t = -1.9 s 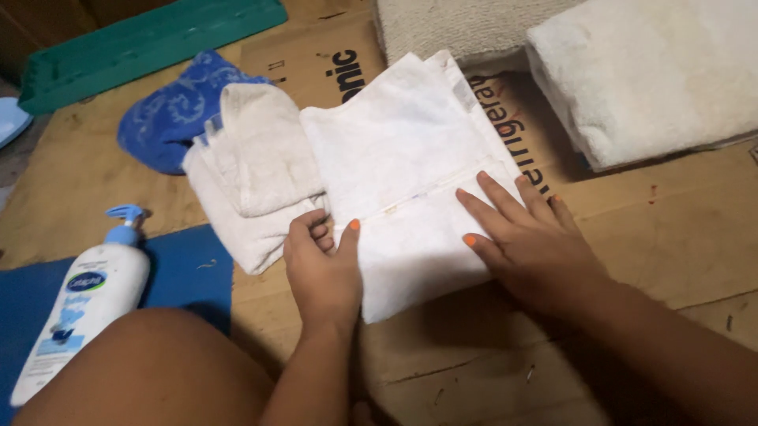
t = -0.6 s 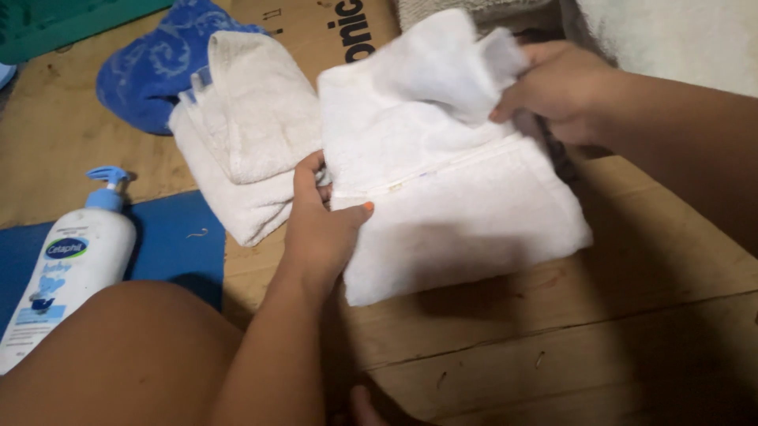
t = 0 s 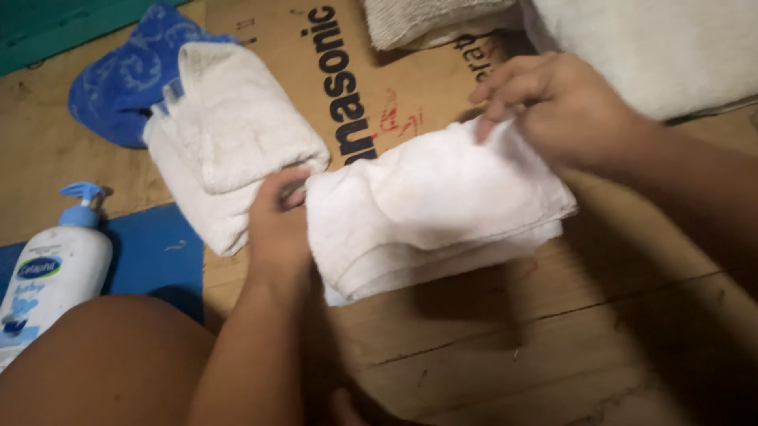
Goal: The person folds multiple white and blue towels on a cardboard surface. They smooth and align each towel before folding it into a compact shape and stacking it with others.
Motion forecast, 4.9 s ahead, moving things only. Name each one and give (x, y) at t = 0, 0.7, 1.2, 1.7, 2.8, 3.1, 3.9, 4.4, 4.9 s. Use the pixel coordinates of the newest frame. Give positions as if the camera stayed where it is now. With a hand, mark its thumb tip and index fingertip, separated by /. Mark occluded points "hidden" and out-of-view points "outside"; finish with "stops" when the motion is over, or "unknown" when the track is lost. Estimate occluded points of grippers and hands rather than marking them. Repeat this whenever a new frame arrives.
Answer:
plain white towel: (436, 207) (426, 220) (438, 212) (408, 172) (432, 239) (424, 187) (409, 186) (407, 177) (423, 251)
left hand: (332, 192)/(310, 164) (351, 212)/(312, 193) (352, 175)/(371, 171) (348, 185)/(308, 154) (386, 408)/(408, 333) (333, 206)/(310, 165) (350, 218)/(330, 170) (323, 210)/(316, 168) (347, 205)/(313, 190)
right hand: (521, 118)/(479, 135) (468, 202)/(466, 144) (512, 193)/(500, 180) (465, 175)/(467, 137) (619, 313)/(561, 294) (514, 174)/(512, 113) (450, 156)/(497, 92) (515, 128)/(489, 102) (454, 176)/(457, 118)

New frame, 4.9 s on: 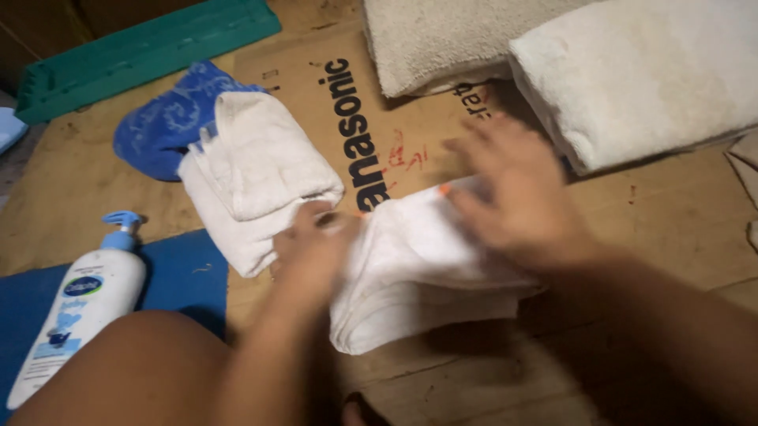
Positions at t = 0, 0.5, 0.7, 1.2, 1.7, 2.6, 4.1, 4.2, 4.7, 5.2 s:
plain white towel: (426, 263) (436, 274) (436, 255) outside (661, 5) outside stops
white towel with blue stripe: (256, 180) (256, 180) (256, 180) (256, 180) (256, 180) (256, 180) (332, 182) (324, 181) (355, 183) (334, 196)
left hand: (357, 224)/(324, 211) (379, 268)/(320, 278) (381, 230)/(324, 233) (566, 32)/outside (518, 63)/(503, 99) (351, 155)/(293, 120) (241, 231)/(238, 235) (245, 237)/(231, 245) (232, 254)/(248, 251) (209, 261)/(229, 249)
right hand: (453, 195)/(454, 144) (475, 253)/(539, 190) (492, 251)/(518, 207) outside (706, 35)/outside (436, 106)/(433, 79) (489, 157)/(494, 155) (488, 152)/(504, 155) (498, 166)/(527, 182) (477, 151)/(484, 157)

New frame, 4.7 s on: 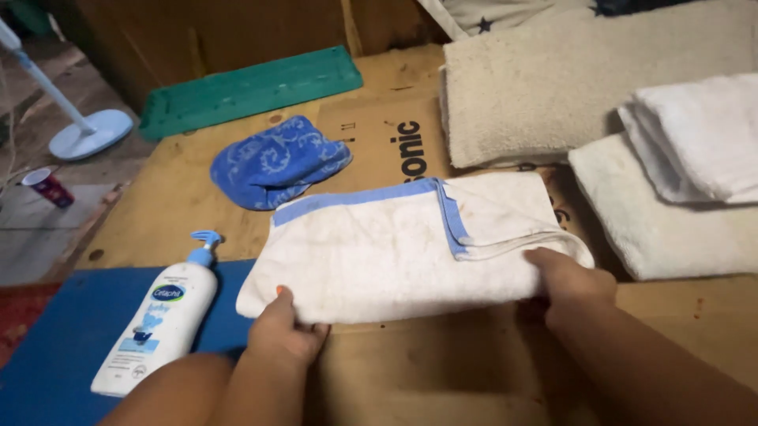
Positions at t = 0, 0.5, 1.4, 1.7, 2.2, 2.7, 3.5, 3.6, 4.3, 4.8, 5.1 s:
white towel with blue stripe: (409, 251) (393, 260) (393, 268) (339, 274) (343, 271) (388, 248) (389, 264) (341, 273) (389, 252) (386, 250) (417, 287)
left hand: (283, 290)/(296, 289) (266, 294)/(282, 285) (259, 306)/(267, 288) (246, 291)/(270, 272) (236, 270)/(270, 235) (226, 246)/(262, 205) (224, 275)/(258, 239) (222, 286)/(255, 249) (446, 318)/(424, 277) (368, 278)/(367, 238) (240, 332)/(276, 284)
right hand: (538, 252)/(565, 270) (519, 235)/(525, 241) (538, 216)/(567, 217) (384, 330)/(376, 255) (423, 323)/(418, 270) (530, 219)/(499, 237) (530, 215)/(544, 188) (440, 260)/(442, 222) (398, 365)/(386, 304) (423, 326)/(415, 280) (608, 279)/(565, 260)

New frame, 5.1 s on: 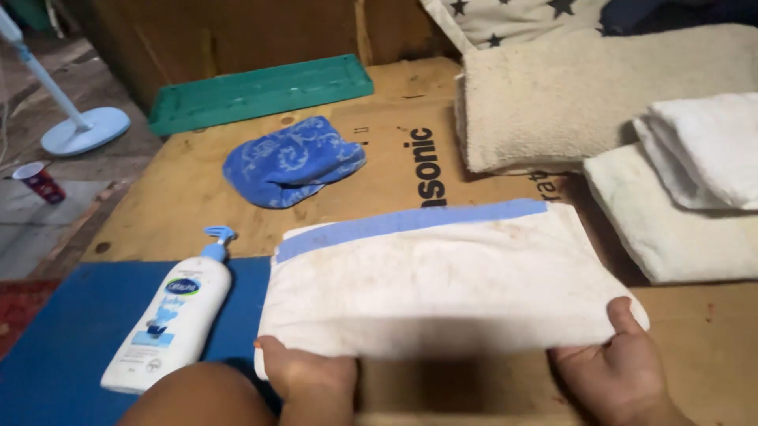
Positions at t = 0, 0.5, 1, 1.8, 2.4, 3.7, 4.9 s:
white towel with blue stripe: (441, 284) (384, 284) (428, 265) (439, 279) (391, 282) (429, 267) (438, 284)
left hand: (258, 320)/(294, 275) (288, 312)/(320, 292) (456, 335)/(474, 288) (278, 322)/(313, 290) (300, 301)/(318, 292) (502, 357)/(483, 292) (316, 315)/(261, 280)
right hand: (625, 288)/(582, 268) (432, 309)/(447, 243) (436, 364)/(419, 313) (610, 273)/(581, 260) (440, 366)/(417, 301) (427, 332)/(426, 280) (515, 278)/(525, 243)

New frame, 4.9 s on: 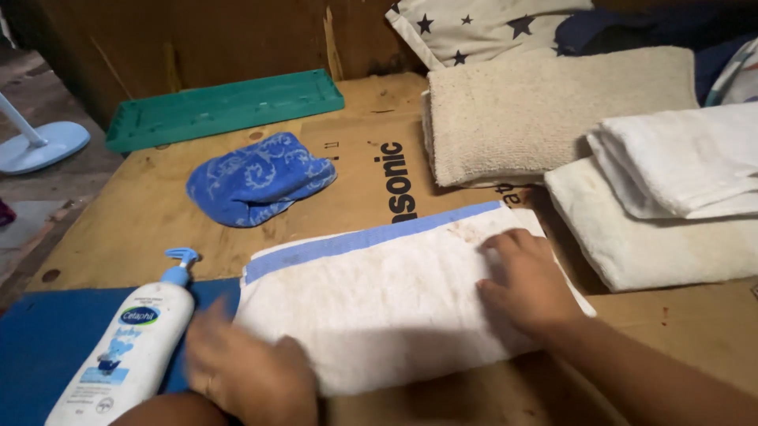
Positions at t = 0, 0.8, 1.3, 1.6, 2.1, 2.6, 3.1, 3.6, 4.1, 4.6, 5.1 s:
white towel with blue stripe: (409, 298) (404, 295) (408, 307) (380, 112) (372, 199) (341, 222) (349, 268) (360, 235) (359, 245) (383, 234) (403, 284)
left hand: (283, 340)/(221, 308) (366, 268)/(350, 235) (249, 282)/(234, 284) (210, 150)/(205, 144) (183, 266)/(181, 241) (142, 261)/(155, 250) (121, 266)/(139, 255) (203, 194)/(196, 205) (242, 201)/(244, 209) (204, 208)/(210, 207) (245, 244)/(240, 247)
right hand: (483, 289)/(491, 253) (452, 245)/(450, 203) (509, 211)/(516, 204) (569, 24)/(597, 23) (545, 217)/(548, 211) (549, 262)/(538, 256) (547, 281)/(537, 279) (473, 173)/(485, 169) (427, 193)/(433, 194) (517, 178)/(523, 177) (509, 189)/(531, 177)

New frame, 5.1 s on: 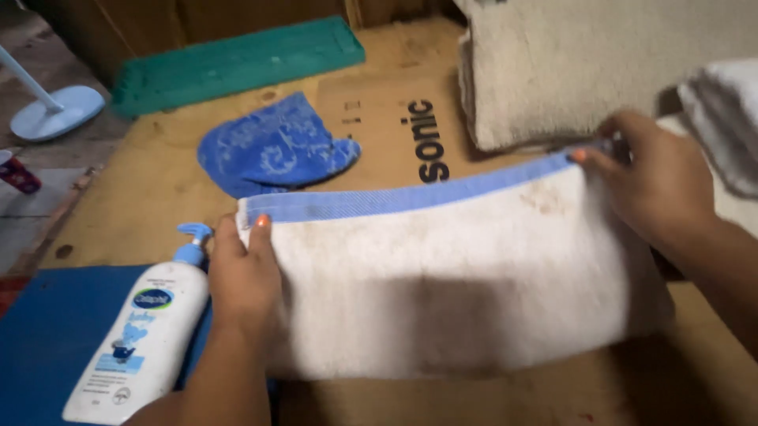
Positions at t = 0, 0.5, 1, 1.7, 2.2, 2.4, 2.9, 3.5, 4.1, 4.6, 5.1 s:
white towel with blue stripe: (444, 275) (444, 280) (443, 281) (443, 281) (443, 281) (443, 281) (436, 287) (510, 278) (514, 281) (516, 281) (506, 280)
left hand: (262, 221)/(257, 222) (278, 224)/(250, 210) (362, 278)/(329, 238) (377, 255)/(360, 214) (419, 271)/(390, 228) (344, 272)/(291, 251) (292, 251)/(293, 260) (468, 251)/(467, 247) (494, 296)/(481, 260) (443, 316)/(433, 275) (428, 272)/(408, 251)
right hand: (576, 162)/(604, 147) (553, 189)/(571, 162) (485, 272)/(490, 216) (516, 218)/(525, 173) (442, 281)/(440, 230) (489, 267)/(500, 215) (499, 282)/(510, 228) (468, 261)/(465, 231) (464, 276)/(461, 229) (485, 305)/(480, 251) (409, 368)/(469, 271)

